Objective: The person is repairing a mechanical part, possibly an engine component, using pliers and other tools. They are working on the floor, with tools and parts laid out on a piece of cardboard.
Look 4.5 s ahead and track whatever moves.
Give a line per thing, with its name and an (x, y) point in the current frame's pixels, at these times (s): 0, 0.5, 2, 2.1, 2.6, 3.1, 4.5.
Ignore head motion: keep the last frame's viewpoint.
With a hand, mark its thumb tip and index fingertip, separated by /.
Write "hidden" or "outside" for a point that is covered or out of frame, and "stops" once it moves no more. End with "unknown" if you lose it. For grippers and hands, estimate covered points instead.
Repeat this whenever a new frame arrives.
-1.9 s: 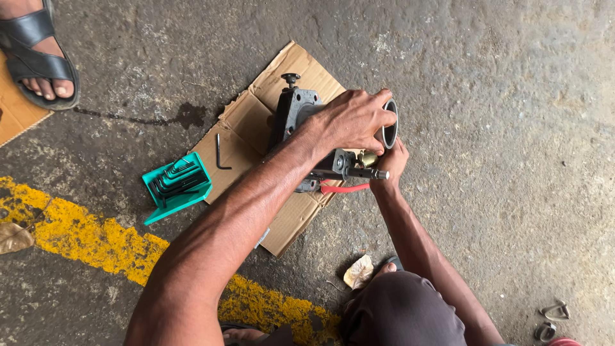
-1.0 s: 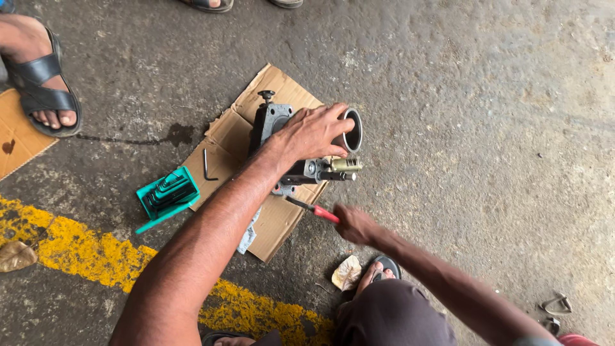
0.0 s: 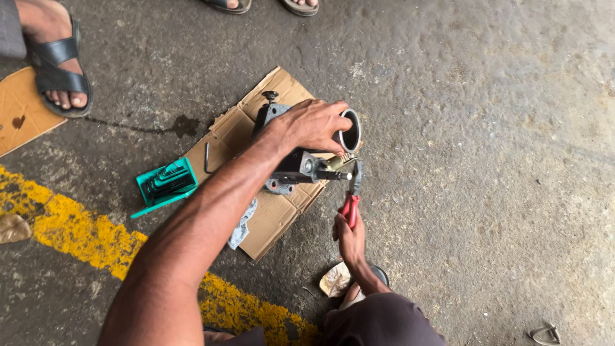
metal hydraulic cylinder and valve assembly: (301, 152) (304, 149) (310, 160) (311, 160) (302, 166) (303, 157) (305, 154)
red-handled pliers: (353, 196) (350, 190) (340, 202) (340, 202) (340, 202) (340, 202) (343, 186)
left hand: (341, 158)/(338, 132) (347, 147)/(332, 120) (366, 155)/(365, 129) (367, 155)/(364, 129) (351, 144)/(356, 135) (355, 153)/(344, 137) (343, 155)/(349, 131)
right hand: (341, 214)/(340, 215) (340, 209)/(354, 207) (379, 154)/(369, 155) (378, 156)/(368, 155) (371, 147)/(359, 154) (384, 165)/(371, 165) (346, 197)/(351, 189)

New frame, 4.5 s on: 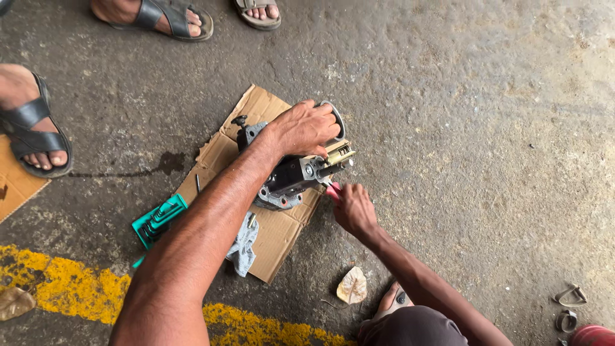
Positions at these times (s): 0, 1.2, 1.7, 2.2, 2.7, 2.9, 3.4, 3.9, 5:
metal hydraulic cylinder and valve assembly: (286, 165) (288, 161) (288, 161) (290, 160) (278, 159) (277, 158) (274, 160) (278, 161) (295, 166)
red-handled pliers: (333, 190) (358, 168) (393, 160) (360, 168) (377, 151) (348, 163) (372, 139) (387, 151) (328, 203)
left hand: (324, 159)/(324, 135) (326, 158)/(323, 129) (329, 155)/(321, 129) (329, 156)/(322, 127) (322, 146)/(310, 122) (321, 151)/(308, 122) (322, 148)/(311, 123) (322, 152)/(311, 125) (341, 140)/(322, 125)
right hand: (339, 200)/(342, 192) (353, 176)/(351, 181) (372, 166)/(368, 170) (356, 172)/(354, 182) (366, 162)/(361, 171) (349, 170)/(350, 182) (364, 153)/(360, 160) (368, 147)/(365, 154) (340, 144)/(330, 148)

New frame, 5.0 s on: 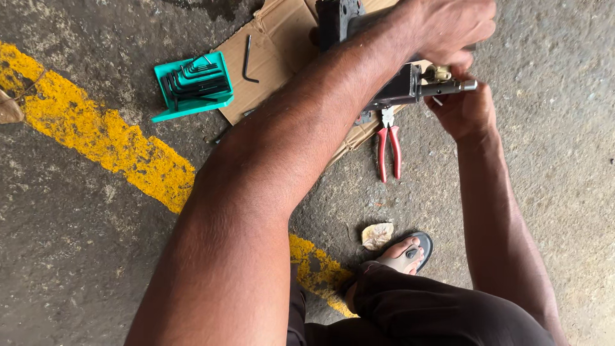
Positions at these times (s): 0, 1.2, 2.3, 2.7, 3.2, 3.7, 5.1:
metal hydraulic cylinder and valve assembly: (384, 62) (389, 62) (348, 46) (346, 42) (342, 34) (327, 39) (324, 38)
left hand: (464, 59)/(457, 24) (484, 49)/(463, 34) (338, 46)/(332, 30) (371, 93)/(359, 55) (348, 83)/(348, 53) (362, 86)/(344, 65) (357, 82)/(342, 55)
right hand: (463, 64)/(444, 62) (455, 67)/(470, 53) (358, 99)/(371, 54) (359, 90)/(373, 64) (367, 75)/(361, 53) (348, 72)/(345, 64) (354, 55)/(350, 63)

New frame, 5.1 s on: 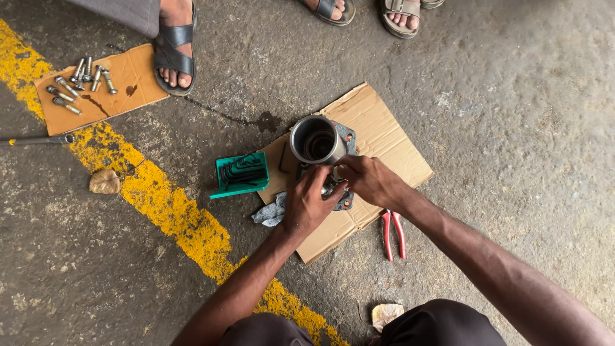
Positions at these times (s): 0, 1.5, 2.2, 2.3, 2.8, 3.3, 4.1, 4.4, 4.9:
metal hydraulic cylinder and valve assembly: (324, 160) (333, 165) (331, 170) (331, 169) (322, 167) (324, 178) (331, 178) stops
red-handled pliers: (392, 226) (392, 226) (394, 233) (390, 230) (381, 217) (381, 233) stops
left hand: (344, 184)/(333, 168) (349, 186)/(338, 165) (349, 187)/(341, 161) (348, 187)/(342, 160) (339, 191)/(338, 163) (332, 197)/(334, 159) (345, 148)/(344, 138) (346, 148)/(345, 138) (349, 139)/(338, 123)
right hand: (344, 169)/(344, 175) (379, 237)/(403, 209) (407, 250)/(382, 224) (398, 241)/(373, 217) (389, 232)/(366, 217) (385, 255)/(366, 247) (379, 251)/(373, 247) (373, 248)/(376, 250) (374, 246)/(367, 242)

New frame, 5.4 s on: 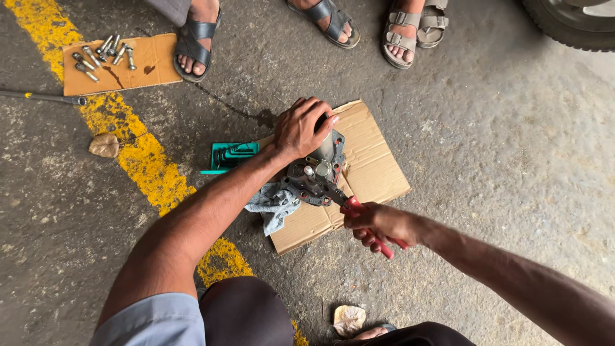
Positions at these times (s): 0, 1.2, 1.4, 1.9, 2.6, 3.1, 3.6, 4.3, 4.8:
metal hydraulic cylinder and valve assembly: (316, 159) (319, 156) (319, 154) (318, 152) (315, 151) (316, 146) (318, 149) stops
red-handled pliers: (356, 210) (367, 203) (366, 201) (369, 200) (375, 199) (375, 199) (377, 201) (379, 169) (352, 186)
left hand: (335, 118)/(326, 115) (327, 124)/(327, 107) (321, 152)/(315, 141) (317, 161)/(317, 155) (318, 167)/(314, 147) (331, 167)/(324, 147) (331, 168)/(322, 148) (328, 170)/(318, 157) (318, 168)/(308, 155)
right hand: (345, 223)/(351, 226) (370, 219)/(375, 215) (367, 212)/(365, 203) (323, 170)/(328, 150) (320, 160)/(335, 150) (350, 186)/(366, 170) (362, 207)/(356, 203) (359, 194)/(357, 182) (343, 209)/(341, 204)

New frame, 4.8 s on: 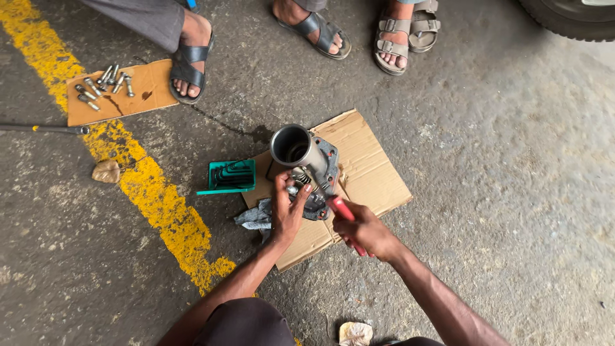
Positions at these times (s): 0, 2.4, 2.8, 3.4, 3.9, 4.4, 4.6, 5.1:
metal hydraulic cylinder and valve assembly: (306, 169) (324, 201) (325, 208) (337, 185) (336, 177) stops
red-handled pliers: (336, 205) hidden (368, 226) (397, 221) stops
left hand: (310, 185)/(301, 173) (330, 220)/(321, 215) (337, 216)/(329, 213) (340, 202)/(338, 180) (340, 209)/(348, 191) (345, 207)/(353, 186) (343, 207)/(351, 186) (343, 213)/(349, 193)

